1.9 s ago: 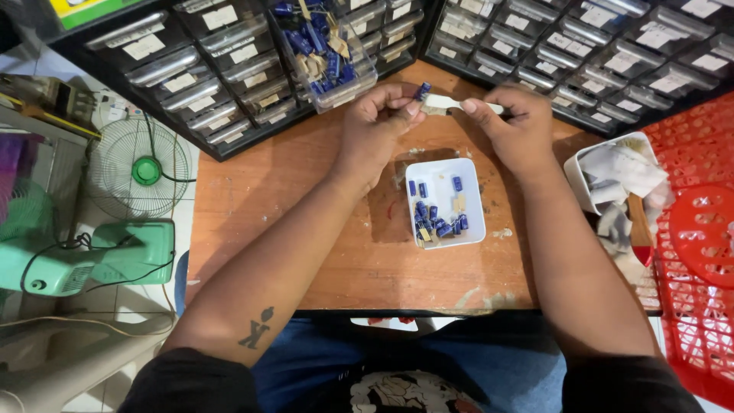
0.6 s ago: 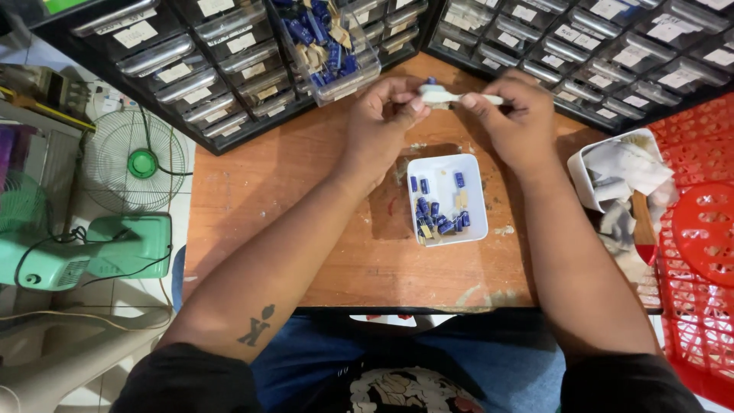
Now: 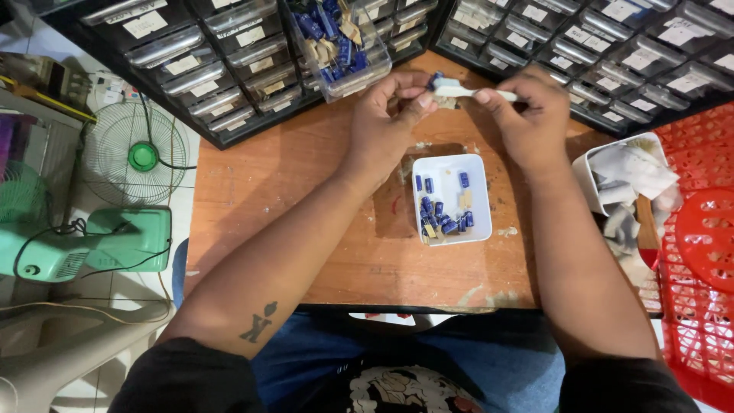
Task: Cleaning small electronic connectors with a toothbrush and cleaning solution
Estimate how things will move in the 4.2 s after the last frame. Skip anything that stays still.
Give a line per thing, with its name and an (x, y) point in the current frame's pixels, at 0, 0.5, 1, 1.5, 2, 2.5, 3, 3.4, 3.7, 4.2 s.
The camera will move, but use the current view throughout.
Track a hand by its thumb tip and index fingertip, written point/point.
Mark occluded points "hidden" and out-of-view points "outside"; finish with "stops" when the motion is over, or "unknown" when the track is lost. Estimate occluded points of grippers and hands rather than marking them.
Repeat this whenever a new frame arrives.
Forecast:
white toothbrush: (491, 94) (493, 91) (489, 100) (498, 94) (489, 99) (489, 97) (484, 104) (482, 109) (484, 107) (501, 98)
small blue capacitor: (435, 80) (434, 79) (449, 86) (439, 79) (447, 84) (438, 84) (449, 100) (451, 104) (450, 102) (445, 96)
left hand: (431, 100)/(430, 82) (432, 97)/(429, 79) (440, 106)/(440, 86) (437, 103)/(433, 83) (440, 109)/(438, 87) (436, 107)/(437, 84) (432, 117)/(446, 87) (433, 119)/(450, 95) (437, 112)/(448, 93) (440, 111)/(446, 86)
right hand: (478, 90)/(491, 99) (481, 85)/(496, 97) (475, 95)/(490, 103) (483, 88)/(499, 97) (477, 94)/(494, 101) (473, 96)/(492, 96) (469, 111)/(493, 96) (470, 116)/(493, 100) (472, 115)/(494, 100) (479, 107)/(503, 95)

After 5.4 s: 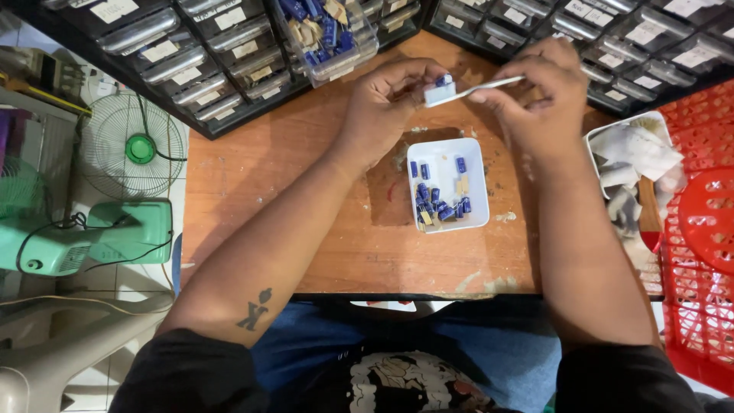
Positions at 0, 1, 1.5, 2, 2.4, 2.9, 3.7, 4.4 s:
white toothbrush: (489, 84) (483, 89) (505, 79) (481, 89) (484, 87) (501, 79) (503, 78) (511, 78)
right hand: (474, 95)/(498, 80) (471, 97)/(497, 82) (484, 90)/(510, 74) (471, 97)/(499, 80) (469, 97)/(497, 80) (482, 88)/(508, 72) (486, 84)/(513, 69) (500, 69)/(511, 87)

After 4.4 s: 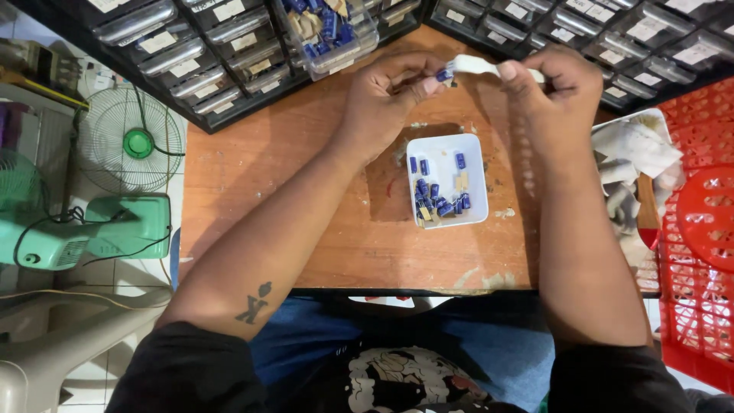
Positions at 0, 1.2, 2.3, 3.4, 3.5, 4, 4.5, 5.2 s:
white toothbrush: (512, 71) (521, 76) (521, 61) (502, 84) (495, 84) (507, 66) stops
small blue capacitor: (443, 75) (444, 77) (451, 87) (463, 76) (464, 75) (435, 50) (442, 54) (437, 50)
left hand: (438, 87)/(440, 62) (441, 87)/(445, 67) (440, 86)/(452, 75) (452, 103)/(454, 103) (453, 106)/(457, 111) (433, 78)/(443, 73) stops
right hand: (501, 61)/(511, 80) (501, 69)/(518, 82) (509, 72)/(508, 77) (476, 83)/(471, 68) (473, 84)/(469, 70) (500, 56)/(502, 75) (493, 54)/(502, 73) (493, 54)/(500, 73)

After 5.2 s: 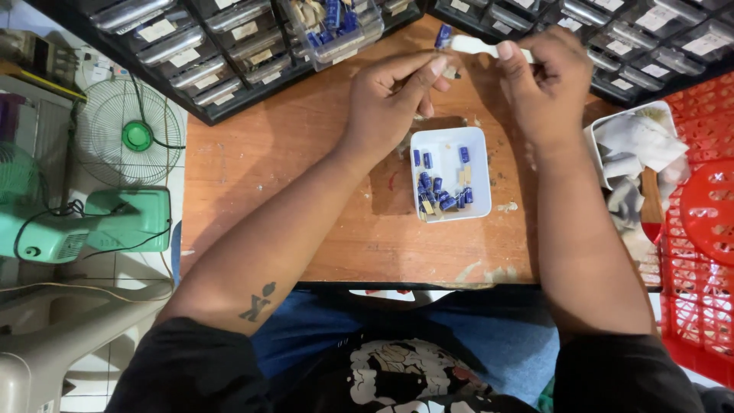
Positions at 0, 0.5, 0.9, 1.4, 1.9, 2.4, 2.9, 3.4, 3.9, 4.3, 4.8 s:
white toothbrush: (512, 53) (502, 57) (505, 54) (510, 54) (520, 54) (503, 61) (496, 67) (524, 54) (513, 59) (521, 56) (502, 63)
small blue capacitor: (443, 37) (447, 36) (455, 40) (457, 43) (455, 44) (458, 49) (457, 52) (459, 47) (459, 49) stops
left hand: (439, 65)/(451, 58) (442, 66)/(456, 68) (445, 71)/(461, 71) (447, 71)/(458, 71) (444, 72)/(458, 71) (446, 75)/(457, 81) (446, 75)/(458, 87) (448, 73)/(462, 64) (449, 75)/(460, 80) (451, 76)/(462, 76) (455, 81)/(463, 87)
right hand: (500, 41)/(506, 62) (491, 45)/(501, 56) (498, 50)/(506, 53) (499, 54)/(516, 49) (507, 58)/(519, 51) (498, 65)/(518, 52) (496, 70)/(519, 53) (515, 57)/(532, 48) (501, 65)/(524, 52) (507, 59)/(530, 49) (495, 69)/(519, 53)

